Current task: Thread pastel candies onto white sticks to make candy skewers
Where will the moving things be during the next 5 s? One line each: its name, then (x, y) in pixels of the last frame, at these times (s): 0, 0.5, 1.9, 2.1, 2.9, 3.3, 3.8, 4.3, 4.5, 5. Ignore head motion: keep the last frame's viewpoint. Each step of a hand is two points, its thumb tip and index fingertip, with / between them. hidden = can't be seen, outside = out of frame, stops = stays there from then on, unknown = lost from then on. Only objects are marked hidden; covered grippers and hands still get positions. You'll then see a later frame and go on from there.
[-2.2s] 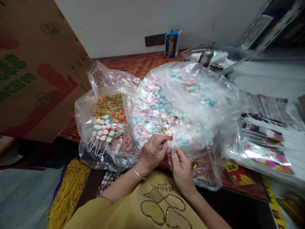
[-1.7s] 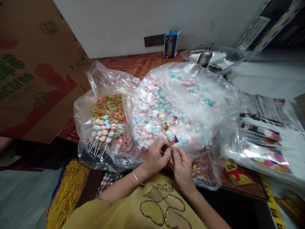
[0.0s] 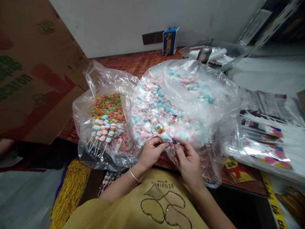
wrapped pastel candy skewer: (162, 131) (163, 132) (163, 138) (164, 138) (174, 139) (180, 142) (183, 139) (177, 135) (162, 144) (162, 144)
left hand: (170, 144)/(168, 146) (170, 142)/(168, 144) (172, 150)/(172, 149) (172, 149)/(172, 148) (163, 144)/(163, 146) (163, 145)/(168, 145) (173, 147)/(170, 148) (171, 144)/(167, 139) (164, 134)/(164, 128) (165, 133)/(162, 132)
right hand: (175, 145)/(172, 142) (170, 146)/(172, 144) (168, 150)/(166, 151) (169, 149)/(167, 151) (196, 161)/(194, 162) (198, 159)/(196, 160) (178, 156)/(174, 155) (178, 149)/(175, 155) (169, 156)/(165, 160) (169, 157)/(167, 157)

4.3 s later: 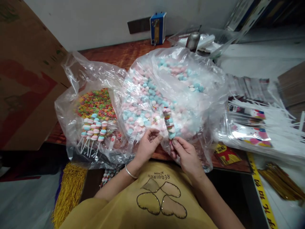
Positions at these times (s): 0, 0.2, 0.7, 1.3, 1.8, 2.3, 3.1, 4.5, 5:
wrapped pastel candy skewer: (170, 126) (155, 137) (156, 137) (158, 141) (159, 134) (164, 134) (162, 131) stops
left hand: (164, 136)/(160, 132) (156, 126)/(156, 121) (157, 126)/(155, 125) (162, 131)/(160, 129) (167, 145)/(163, 128) (171, 148)/(171, 137) (169, 143)/(167, 139) (169, 140)/(168, 141) (171, 145)/(176, 142)
right hand: (171, 140)/(169, 147) (163, 147)/(159, 152) (162, 149)/(161, 149) (164, 149)/(167, 154) (170, 147)/(166, 147) (169, 147)/(168, 146) (169, 147)/(168, 149) (167, 150)/(165, 153) (171, 144)/(170, 151)

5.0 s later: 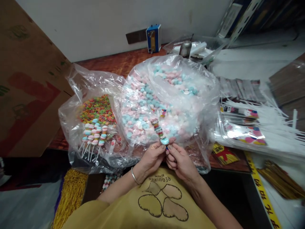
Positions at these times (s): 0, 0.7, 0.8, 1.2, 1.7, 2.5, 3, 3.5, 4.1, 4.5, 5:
wrapped pastel candy skewer: (160, 132) (143, 128) (149, 131) (163, 134) (176, 137) (168, 126) (175, 130) (174, 131) (173, 142) (165, 135) (141, 162)
gold twist tie: hidden hidden hidden (191, 148) (173, 141) (167, 140) (168, 141) (167, 143) (172, 148) (166, 143) hidden
left hand: (167, 146)/(172, 143) (154, 138)/(151, 139) (155, 139)/(153, 142) (153, 139)/(156, 142) (160, 142)/(165, 143) (167, 137)/(164, 139) (166, 140)/(168, 137) (165, 140)/(169, 140) (166, 151)/(175, 156) (155, 146)/(168, 144) (146, 167)/(145, 163)
right hand: (167, 146)/(167, 153) (193, 152)/(189, 154) (197, 153)/(193, 151) (196, 150)/(194, 151) (175, 143)/(174, 145) (169, 140)/(168, 142) (168, 140)/(168, 141) (168, 141)/(169, 144) (176, 148)/(175, 151) (169, 146)/(170, 152) (138, 154)/(139, 155)

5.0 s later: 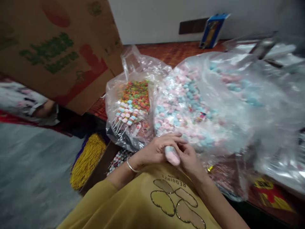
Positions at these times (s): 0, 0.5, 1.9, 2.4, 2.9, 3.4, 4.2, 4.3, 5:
clear printed candy wrapper: (199, 116) (199, 116) (192, 133) (180, 136) (177, 134) (179, 134) (173, 130) (166, 129) (102, 135)
right hand: (169, 146)/(167, 148) (171, 148)/(170, 154) (201, 137)/(200, 141) (201, 140)/(194, 153) (202, 148)/(197, 142) (192, 145)/(189, 141) (179, 140)/(177, 128) (177, 139)/(174, 127) (119, 125)/(123, 129)

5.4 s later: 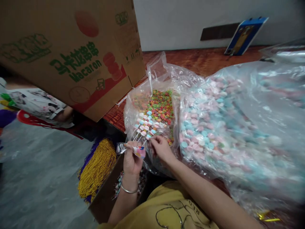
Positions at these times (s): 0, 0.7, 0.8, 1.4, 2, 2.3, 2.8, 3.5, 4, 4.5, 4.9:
clear printed candy wrapper: (132, 149) (146, 151) (146, 151) (147, 148) (152, 148) (154, 148) (154, 142) (169, 146) (157, 132) (161, 132) (164, 132)
pastel candy skewer: (152, 132) (152, 133) (153, 133) (156, 131) (159, 130) (159, 130) (157, 123) (173, 122) (187, 146) (190, 153) (196, 155)
left hand: (131, 144)/(134, 151) (149, 145)/(145, 150) (149, 144)/(146, 148) (150, 142)/(149, 144) (154, 141)/(154, 144) (155, 141)/(155, 144) (155, 136)/(155, 137) (168, 137)/(169, 136) (157, 126)/(156, 130) (163, 127)/(163, 133) (167, 129)/(165, 133)
right hand: (151, 137)/(151, 141) (159, 130)/(156, 126) (158, 130)/(157, 127) (159, 124)/(158, 123) (163, 125)/(160, 122) (162, 125)/(159, 120) (163, 131)/(160, 126) (170, 138)/(169, 135) (202, 161)/(197, 162) (208, 170)/(203, 174) (216, 177)/(209, 170)

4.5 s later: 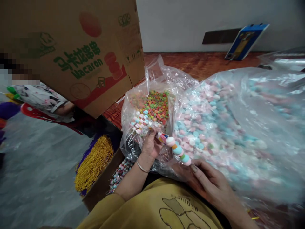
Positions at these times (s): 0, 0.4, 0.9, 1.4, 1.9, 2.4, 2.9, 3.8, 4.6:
clear printed candy wrapper: (153, 130) (156, 130) (164, 132) (171, 132) (178, 137) (178, 137) (188, 142) (195, 143) (201, 141)
pastel candy skewer: (178, 151) (183, 153) (182, 151) (182, 150) (187, 151) (186, 149) (192, 151) (196, 145) (202, 143)
left hand: (155, 126)/(155, 131) (159, 127)/(158, 131) (171, 129)/(169, 131) (174, 127)/(178, 131) (184, 131)/(185, 135) (185, 126)/(183, 124) (196, 130)/(196, 135) (216, 148)/(206, 140) (219, 159)/(208, 159)
right hand: (193, 168)/(188, 171) (199, 174)/(194, 167) (200, 174)/(195, 167) (199, 169)/(189, 175) (198, 173)/(193, 164) (201, 169)/(190, 175) (203, 172)/(196, 170) (207, 177)/(203, 189) (208, 175)/(203, 182)

